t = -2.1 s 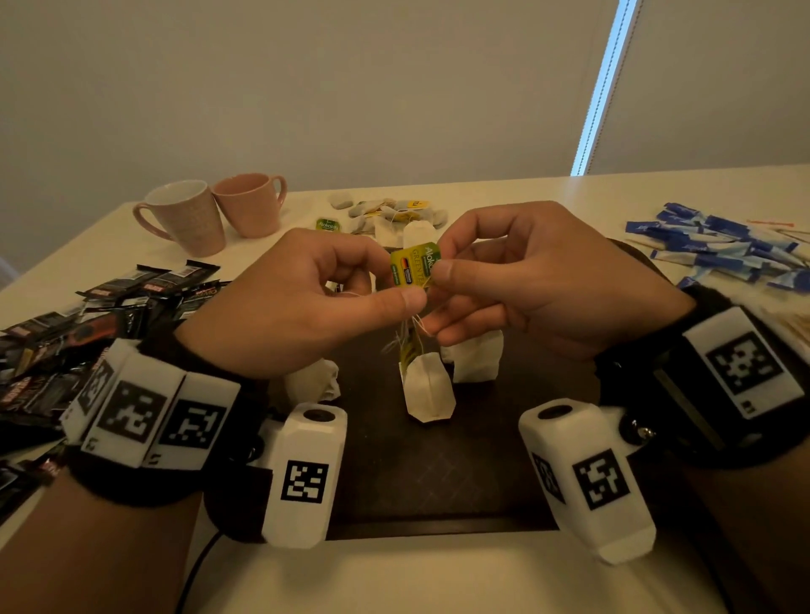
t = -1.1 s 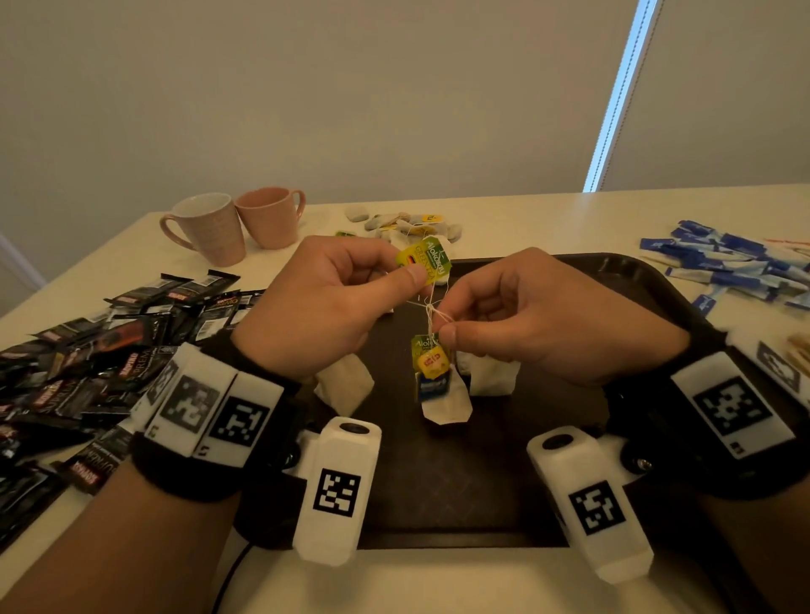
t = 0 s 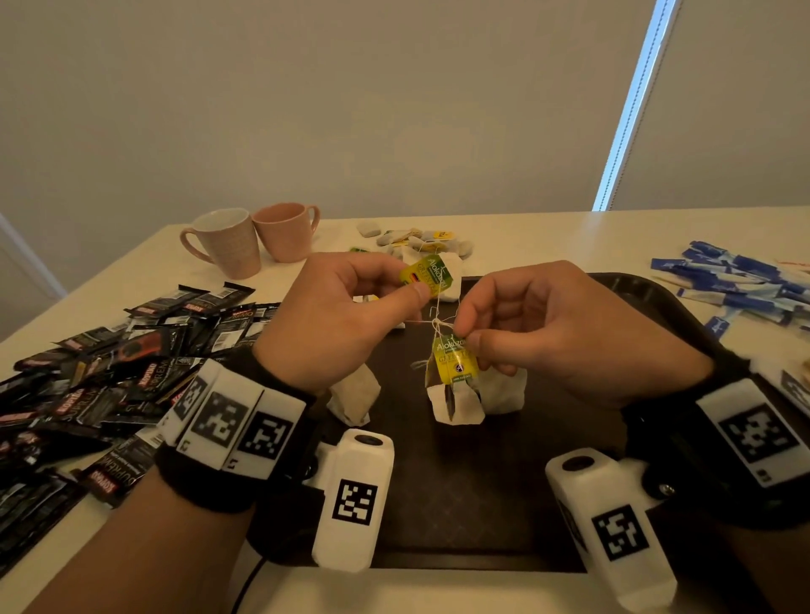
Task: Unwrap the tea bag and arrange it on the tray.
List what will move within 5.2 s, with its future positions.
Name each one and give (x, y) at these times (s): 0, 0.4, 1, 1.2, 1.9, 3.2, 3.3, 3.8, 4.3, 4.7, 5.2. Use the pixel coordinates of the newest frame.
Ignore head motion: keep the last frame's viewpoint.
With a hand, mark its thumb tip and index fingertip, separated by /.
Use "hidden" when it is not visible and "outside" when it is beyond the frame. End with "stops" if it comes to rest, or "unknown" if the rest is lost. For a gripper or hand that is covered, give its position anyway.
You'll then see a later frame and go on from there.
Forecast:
left hand: (423, 283)/(430, 294) (422, 285)/(426, 300) (422, 287)/(428, 297) (421, 286)/(427, 296) (424, 294)/(445, 295) (425, 274)/(442, 268) (423, 272)/(438, 265) (434, 280)/(450, 259) (425, 273)/(440, 274) (422, 272)/(436, 286) (423, 271)/(433, 293)
right hand: (463, 344)/(452, 337) (463, 345)/(449, 336) (468, 352)/(460, 350) (481, 342)/(471, 342) (466, 331)/(449, 310) (449, 332)/(443, 332) (447, 335)/(441, 333) (458, 303)/(451, 311) (472, 300)/(473, 301) (475, 299)/(479, 279) (468, 317)/(464, 310)

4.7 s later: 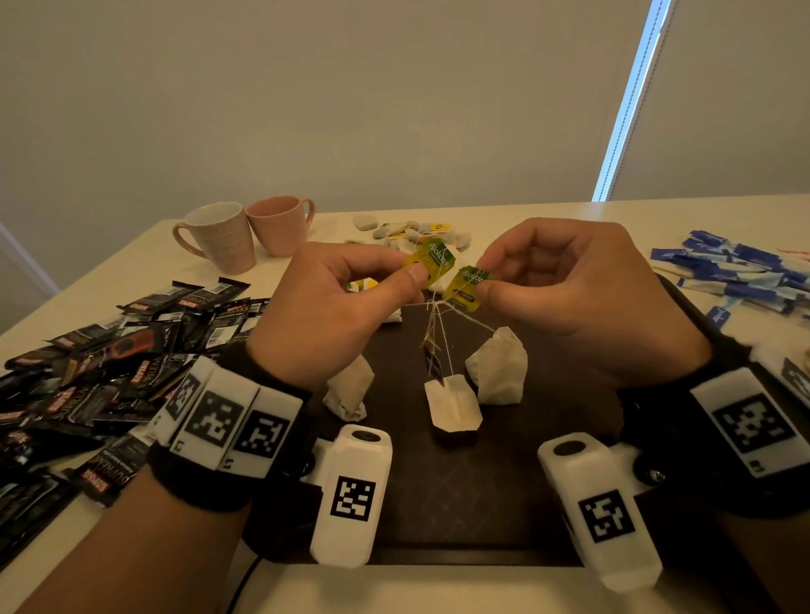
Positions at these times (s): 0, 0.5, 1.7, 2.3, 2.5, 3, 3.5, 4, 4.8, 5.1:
right hand: (474, 292)/(477, 271) (467, 311)/(463, 303) (457, 336)/(456, 327) (456, 342)/(454, 336) (462, 342)/(459, 326) (462, 322)/(456, 318) (468, 316)/(445, 302) (472, 276)/(446, 286) (481, 277)/(473, 271) (480, 279)/(471, 267)

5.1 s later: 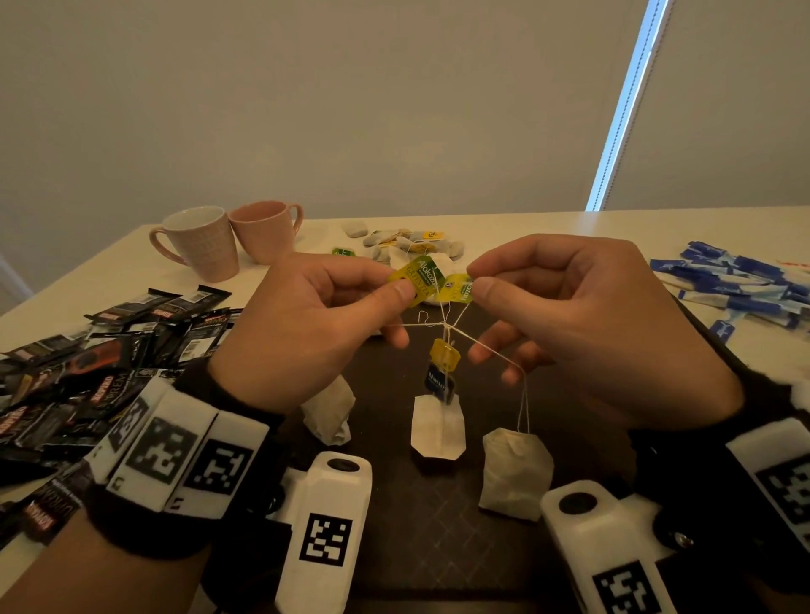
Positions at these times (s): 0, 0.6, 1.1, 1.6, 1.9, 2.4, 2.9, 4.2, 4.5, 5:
right hand: (474, 290)/(465, 277) (461, 341)/(452, 274) (459, 347)/(459, 275) (487, 277)/(469, 269) (481, 286)/(458, 276) (496, 328)/(499, 344) (524, 451)/(527, 446) (542, 377)/(540, 369) (532, 383)/(533, 368) (529, 410)/(536, 401)

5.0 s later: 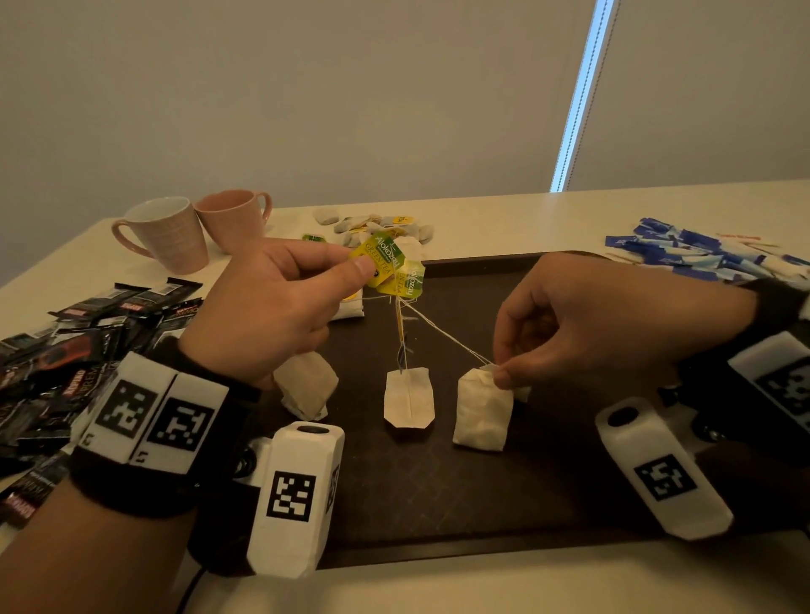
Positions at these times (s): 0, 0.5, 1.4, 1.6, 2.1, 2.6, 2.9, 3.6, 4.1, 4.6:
right hand: (488, 374)/(494, 366) (482, 387)/(471, 364) (441, 400)/(447, 387) (470, 378)/(468, 363) (478, 297)/(469, 282) (457, 344)/(491, 339) (478, 398)/(485, 376) (462, 298)/(457, 278) (464, 359)/(447, 334) (456, 374)/(460, 367)

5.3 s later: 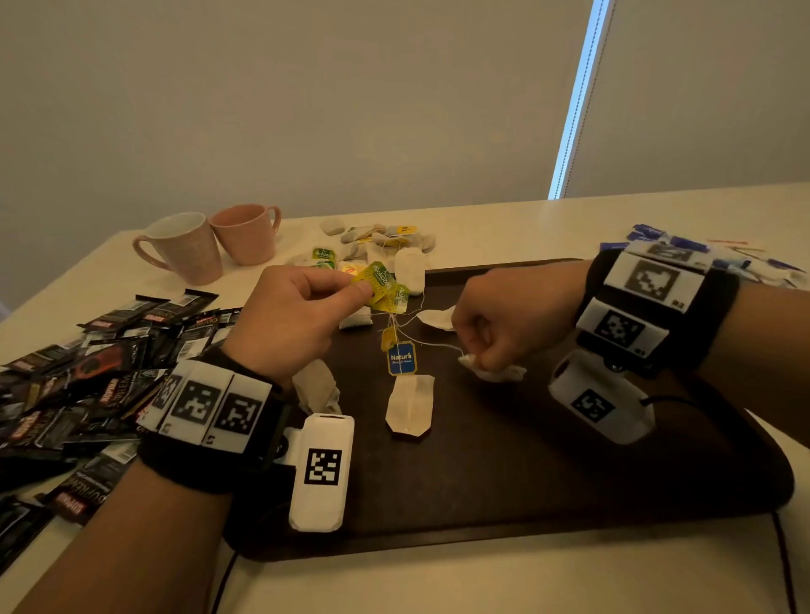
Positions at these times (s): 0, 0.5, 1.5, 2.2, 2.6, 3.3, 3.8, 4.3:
right hand: (469, 366)/(472, 358) (460, 335)/(448, 319) (451, 412)/(449, 404) (429, 337)/(428, 338) (395, 288)/(391, 289) (422, 304)/(420, 305) (427, 315)/(417, 309) (428, 327)/(412, 321)

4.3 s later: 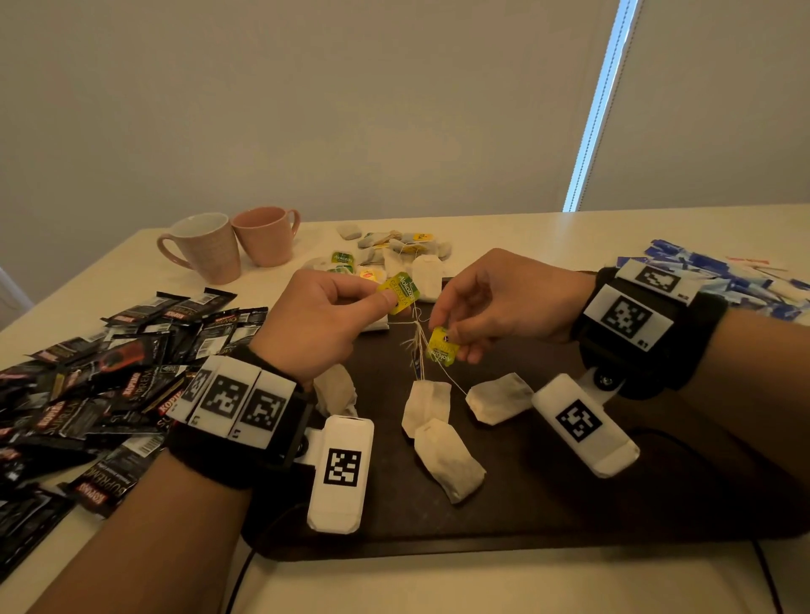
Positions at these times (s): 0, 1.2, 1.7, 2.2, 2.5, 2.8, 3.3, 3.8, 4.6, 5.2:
right hand: (447, 334)/(431, 328) (443, 337)/(426, 334) (432, 355)/(427, 327) (425, 324)/(424, 321) (436, 306)/(431, 305) (458, 298)/(444, 290) (444, 338)/(440, 334) (437, 346)/(436, 332) (436, 336)/(425, 331) (429, 344)/(425, 327)

